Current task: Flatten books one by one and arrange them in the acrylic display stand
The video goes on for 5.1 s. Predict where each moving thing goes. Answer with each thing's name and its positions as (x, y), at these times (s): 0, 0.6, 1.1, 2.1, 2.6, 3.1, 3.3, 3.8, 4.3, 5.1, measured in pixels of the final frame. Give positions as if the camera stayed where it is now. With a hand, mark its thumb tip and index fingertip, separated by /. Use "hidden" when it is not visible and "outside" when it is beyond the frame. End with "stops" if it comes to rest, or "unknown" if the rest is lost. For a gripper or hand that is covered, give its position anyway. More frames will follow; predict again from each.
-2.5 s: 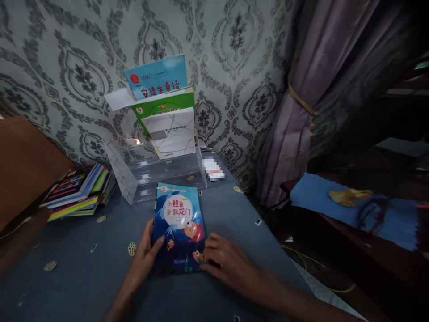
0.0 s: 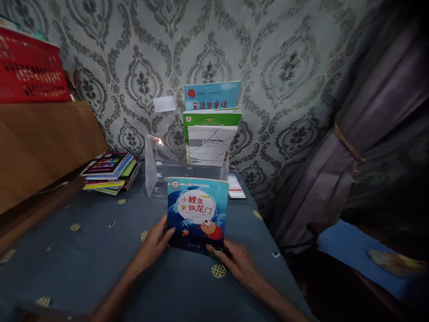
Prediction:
blue picture book with orange carp: (196, 216) (199, 211) (204, 184) (204, 118) (204, 119) (205, 120) (208, 124) (207, 136) (208, 139) (210, 140)
right hand: (213, 248)/(212, 252) (214, 244)/(215, 247) (218, 214)/(209, 209) (218, 145)/(222, 148) (220, 146)/(222, 146) (219, 146)/(224, 149) (219, 147)/(225, 151) (223, 145)/(227, 148) (227, 144)/(230, 141) (229, 141)/(227, 131)

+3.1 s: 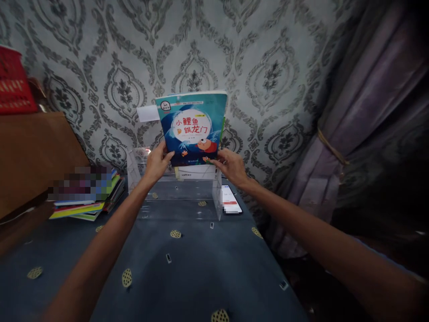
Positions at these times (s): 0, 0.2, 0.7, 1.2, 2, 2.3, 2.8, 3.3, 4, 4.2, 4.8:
blue picture book with orange carp: (192, 131) (195, 135) (195, 148) (196, 152) (198, 153) (198, 153) (197, 153) (198, 152) (196, 152) (197, 151) (193, 153)
left hand: (173, 151)/(172, 147) (174, 153)/(172, 152) (175, 160)/(173, 159) (176, 157)/(170, 155) (177, 158)/(173, 157) (175, 151)/(170, 142) (173, 150)/(174, 137) unknown
right hand: (209, 158)/(214, 162) (208, 160)/(216, 164) (213, 158)/(217, 161) (217, 156)/(220, 152) (218, 153)/(216, 141) (217, 146)/(221, 131) (216, 142)/(217, 133) (221, 119)/(216, 119) (220, 120)/(217, 121) (220, 122)/(216, 124) (196, 208)/(201, 190)

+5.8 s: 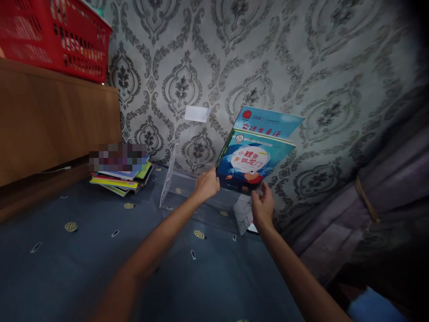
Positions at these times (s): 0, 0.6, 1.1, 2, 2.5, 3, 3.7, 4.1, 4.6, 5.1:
magenta and black paperback book: (118, 157) (118, 157) (118, 157) (113, 166) (115, 198) (114, 234) (158, 255) (191, 280) (188, 266) (188, 265)
left hand: (218, 178)/(220, 174) (217, 179)/(218, 176) (153, 159)/(155, 153) (109, 182)/(120, 172) (112, 225)/(120, 211) (119, 236)/(119, 223) (160, 256)/(166, 235) (196, 270)/(203, 263) (192, 244)/(190, 242) (190, 251)/(193, 244)
right hand: (252, 190)/(259, 180) (248, 190)/(262, 178) (249, 207)/(260, 192) (220, 243)/(213, 234) (219, 245)/(209, 236) (218, 247)/(208, 238) (214, 248)/(205, 243) (213, 253)/(204, 245) (204, 257)/(194, 244) (207, 257)/(206, 237)

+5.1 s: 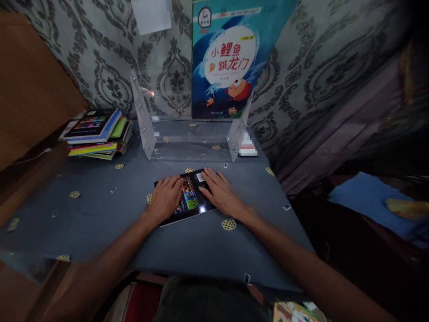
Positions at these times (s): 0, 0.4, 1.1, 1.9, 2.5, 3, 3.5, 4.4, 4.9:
magenta and black paperback book: (184, 197) (184, 197) (195, 204) (195, 201) (194, 201) (195, 213) (195, 219) (196, 215) (191, 213)
left hand: (182, 187)/(185, 181) (182, 186)/(184, 181) (184, 190)/(181, 193) (186, 190)/(190, 182) (186, 190)/(190, 182) (187, 202)/(192, 194) (186, 203)/(185, 189) (186, 199)/(186, 187) (192, 194)/(185, 187)
right hand: (200, 187)/(197, 173) (200, 189)/(195, 182) (191, 200)/(187, 189) (203, 195)/(202, 180) (222, 246)/(211, 224) (223, 271)/(213, 245) (222, 248)/(213, 232) (211, 192)/(207, 182) (220, 187)/(217, 182)

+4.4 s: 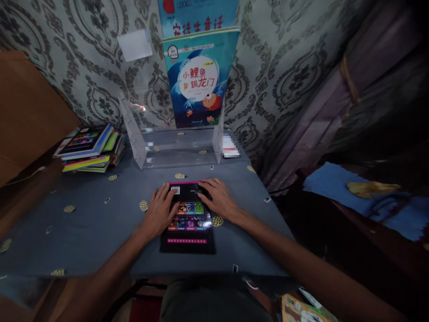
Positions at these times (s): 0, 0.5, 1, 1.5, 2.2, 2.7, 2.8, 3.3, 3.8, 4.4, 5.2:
magenta and black paperback book: (188, 216) (183, 215) (182, 214) (184, 206) (193, 201) (192, 214) (189, 213) (185, 209) stops
left hand: (177, 202)/(177, 190) (182, 197)/(176, 191) (182, 192)/(175, 193) (189, 183)/(184, 181) (186, 199)/(189, 209) (175, 219)/(179, 221) (171, 220)/(176, 221) (165, 209)/(173, 204) (168, 205)/(171, 195) (175, 192)/(182, 183) (181, 187)/(192, 181)
right hand: (199, 193)/(196, 184) (207, 188)/(205, 184) (203, 195)/(204, 189) (203, 195)/(206, 174) (224, 195)/(216, 194) (213, 224)/(205, 225) (208, 231)/(201, 231) (183, 222)/(178, 216) (180, 195)/(179, 185) (197, 188)/(193, 181) (217, 245)/(202, 234)

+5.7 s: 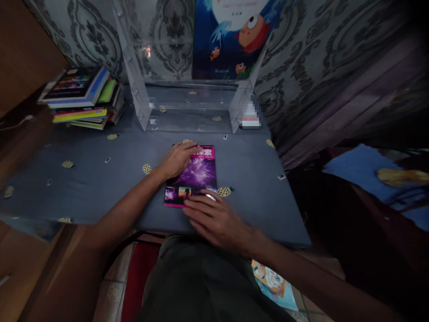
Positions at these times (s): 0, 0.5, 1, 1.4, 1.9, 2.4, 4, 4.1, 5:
magenta and black paperback book: (192, 174) (192, 175) (193, 176) (193, 175) (193, 175) (193, 175) (197, 166) (198, 169) hidden
left hand: (188, 156)/(202, 149) (189, 155)/(202, 150) (190, 152)/(199, 139) (180, 146)/(186, 133) (171, 142)/(173, 137) (176, 142)/(172, 135) (177, 136)/(194, 144) (177, 137)/(196, 147) unknown
right hand: (191, 220)/(181, 212) (194, 236)/(180, 216) (214, 194)/(205, 178) (208, 156)/(203, 147) (210, 156)/(205, 148) (208, 157)/(206, 143) (217, 165)/(205, 163) (219, 169)/(208, 168) (225, 150)/(201, 155)

